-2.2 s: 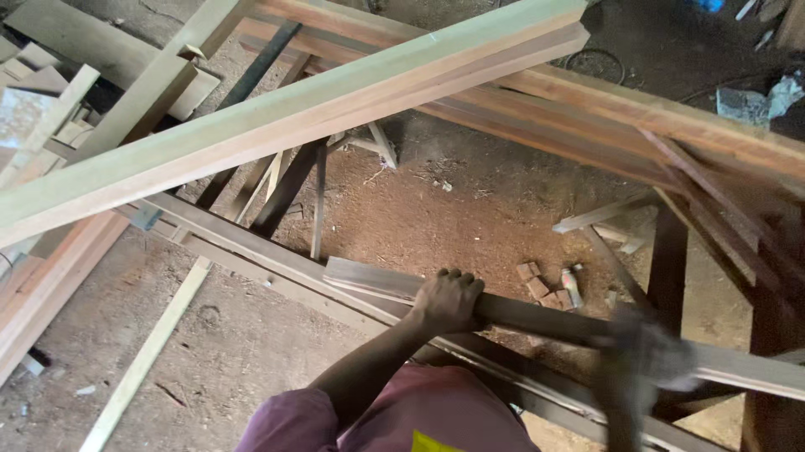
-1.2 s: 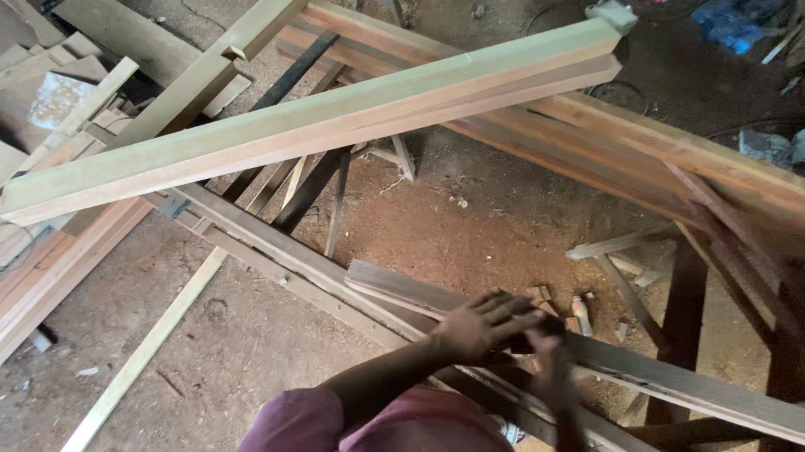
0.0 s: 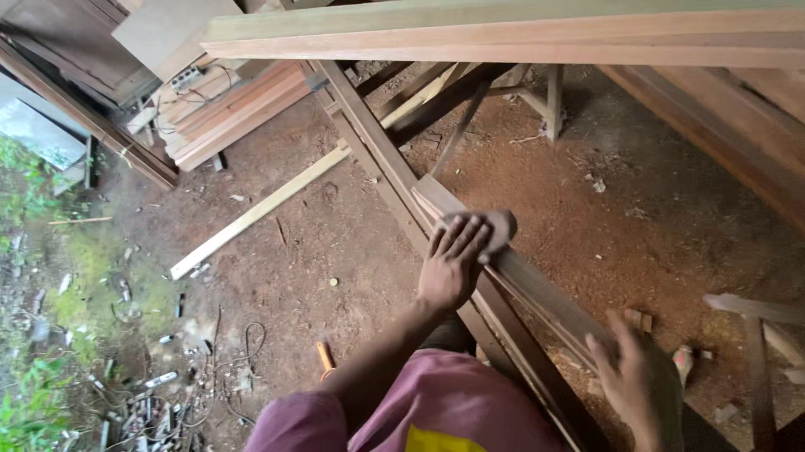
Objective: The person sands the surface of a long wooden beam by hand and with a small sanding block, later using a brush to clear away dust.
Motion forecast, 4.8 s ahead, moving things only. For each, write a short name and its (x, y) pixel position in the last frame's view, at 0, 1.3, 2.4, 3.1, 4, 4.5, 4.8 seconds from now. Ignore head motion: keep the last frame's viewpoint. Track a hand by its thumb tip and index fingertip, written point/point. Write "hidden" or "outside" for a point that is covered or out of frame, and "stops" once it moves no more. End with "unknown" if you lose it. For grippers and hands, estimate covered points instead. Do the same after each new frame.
long dark wooden plank: (572, 326) (597, 350) (567, 323) (570, 328) outside (673, 445) (621, 382)
folded sandpaper pad: (484, 230) (460, 198) (482, 221) (485, 212) (547, 299) (564, 324) (483, 232)
left hand: (491, 269)/(511, 238) (458, 217)/(470, 191) (446, 213)/(463, 185) (465, 233)/(488, 214) (525, 299)/(543, 283) (550, 331)/(577, 310) (500, 247)/(509, 230)
right hand: (599, 335)/(622, 313) (637, 329)/(638, 321) (578, 313)/(592, 312) (583, 316)/(605, 313) (593, 326)/(596, 335) (625, 331)/(618, 323) (587, 333)/(610, 316)

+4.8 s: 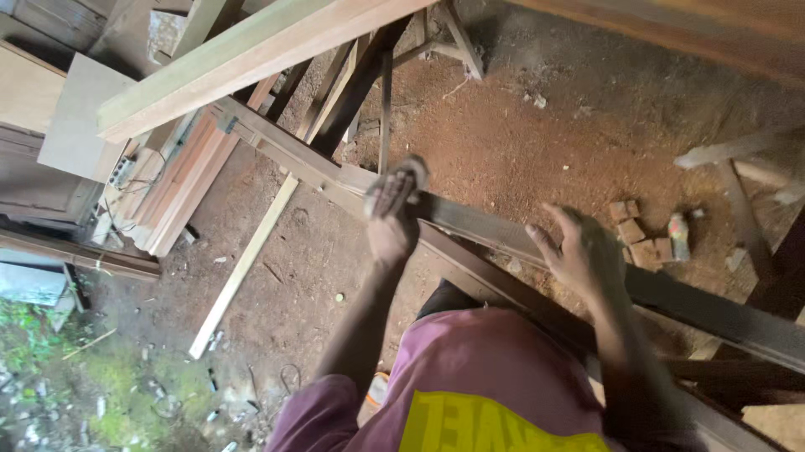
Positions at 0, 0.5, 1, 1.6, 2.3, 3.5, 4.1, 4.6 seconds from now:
long dark wooden plank: (579, 261) (568, 266) (584, 292) (447, 261) (441, 239) (587, 301) (669, 329) (602, 304)
folded sandpaper pad: (400, 183) (431, 192) (486, 231) (402, 208) (360, 193) (663, 331) outside (669, 341)
left hand: (422, 190)/(423, 171) (454, 224)/(464, 199) (503, 310)/(507, 265) (345, 215)/(339, 165) (350, 209)/(354, 167) (454, 282)/(455, 210) (515, 299)/(533, 232) (542, 315)/(562, 259)
right hand: (531, 231)/(548, 207) (572, 214)/(573, 190) (497, 213)/(509, 184) (386, 204)/(419, 175) (356, 193)/(380, 164) (588, 296)/(633, 284) outside (645, 343)/(670, 297)

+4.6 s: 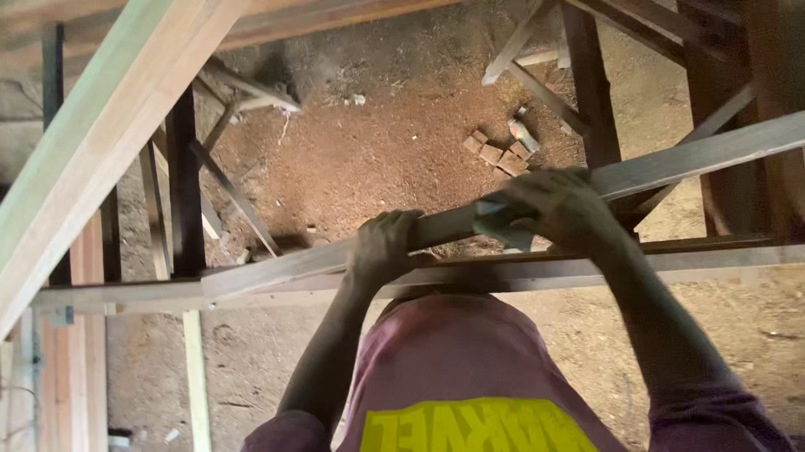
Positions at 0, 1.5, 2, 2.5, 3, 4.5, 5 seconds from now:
long dark wooden plank: (465, 222) (550, 197) (539, 194) (515, 201) (489, 206) (496, 195) (585, 184)
folded sandpaper pad: (516, 216) (670, 157) (618, 160) (590, 165) (566, 169) (564, 166) (534, 182)
left hand: (436, 262)/(418, 211) (472, 237)/(450, 207) (474, 234)/(453, 203) (466, 237)/(450, 201) (470, 231)/(450, 201) (474, 222)/(457, 189) (471, 228)/(454, 200)
right hand: (505, 228)/(495, 187) (615, 193)/(608, 150) (579, 193)/(571, 173) (551, 201)/(551, 182) (522, 203)/(520, 189) (523, 198)/(520, 190) (476, 216)/(480, 190)

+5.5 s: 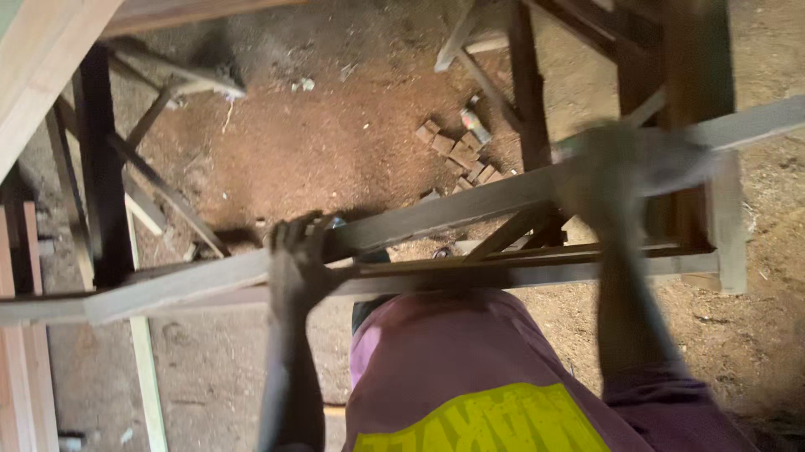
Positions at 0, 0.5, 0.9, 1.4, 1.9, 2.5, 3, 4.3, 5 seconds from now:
long dark wooden plank: (459, 208) (501, 198) (473, 201) (503, 196) (490, 198) (469, 201) (464, 202) (400, 218) (376, 241)
folded sandpaper pad: (635, 161) (689, 150) (578, 167) (791, 103) (731, 137) (519, 170) (512, 145) (499, 208) (435, 242)
left hand: (367, 267)/(336, 212) (419, 242)/(395, 209) (423, 239)/(394, 210) (423, 241)/(392, 215) (424, 244)/(390, 215) (431, 233)/(391, 208) (430, 237)/(402, 203) (350, 281)/(286, 237) (333, 291)/(282, 253)
right hand: (555, 160)/(565, 138) (615, 142)/(624, 127) (537, 169)/(543, 160) (749, 69)/(771, 66) (661, 116)/(676, 95) (504, 171)/(515, 138) (495, 155)/(510, 127) (424, 223)/(448, 181) (353, 280)/(360, 235)

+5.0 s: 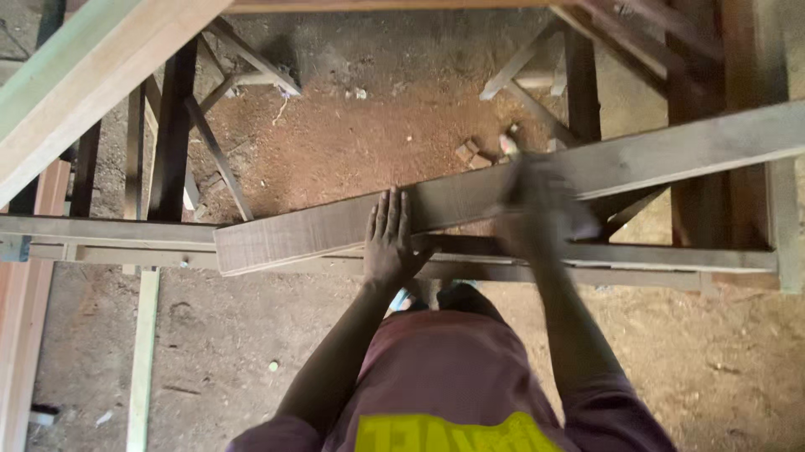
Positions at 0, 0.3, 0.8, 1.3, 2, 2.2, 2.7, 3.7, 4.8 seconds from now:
long dark wooden plank: (491, 195) (497, 192) (482, 197) (508, 187) (522, 186) (527, 185) (622, 160) (565, 161) (566, 159)
folded sandpaper pad: (551, 198) (565, 195) (530, 198) (482, 207) (445, 221) (612, 177) (522, 175) (464, 185) (459, 175)
left hand: (434, 241)/(402, 193) (437, 246)/(401, 196) (434, 246)/(402, 198) (432, 250)/(400, 203) (426, 248)/(401, 201) (437, 252)/(405, 203) (555, 250)/(520, 194) (485, 155)/(445, 143) (490, 139)/(444, 117)
right hand: (458, 231)/(477, 187) (482, 212)/(506, 170) (469, 219)/(493, 171) (463, 237)/(472, 189) (420, 254)/(428, 217) (540, 188)/(564, 150) (514, 196)/(500, 167) (618, 122)/(620, 123) (623, 120)/(625, 119)

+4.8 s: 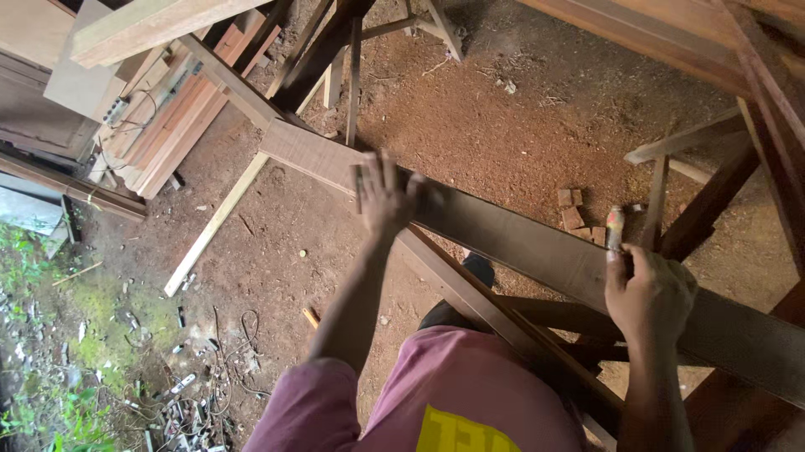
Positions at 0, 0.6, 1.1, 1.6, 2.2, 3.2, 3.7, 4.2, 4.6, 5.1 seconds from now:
long dark wooden plank: (535, 251) (522, 239) (515, 229) (500, 221) (441, 208) (479, 228) (503, 244) (509, 251) stops
folded sandpaper pad: (400, 195) (399, 186) (379, 181) (348, 175) (323, 165) (357, 170) (414, 189) (448, 208) (406, 186) (447, 225)
left hand: (450, 182)/(420, 139) (440, 180)/(404, 151) (415, 163)/(382, 138) (386, 159)/(359, 132) (348, 152)/(326, 126) (403, 215)/(395, 159) (446, 241)/(450, 180) (457, 242)/(462, 196) (460, 231)/(459, 184) (454, 253)/(457, 202)
right hand: (615, 253)/(626, 256) (599, 242)/(624, 249) (617, 232)/(631, 257) (614, 228)/(625, 252) (449, 183)/(480, 204) (456, 179)/(476, 193) (486, 192)/(488, 200) (480, 193)/(491, 202) (481, 196)/(488, 196) (488, 199)/(492, 203)

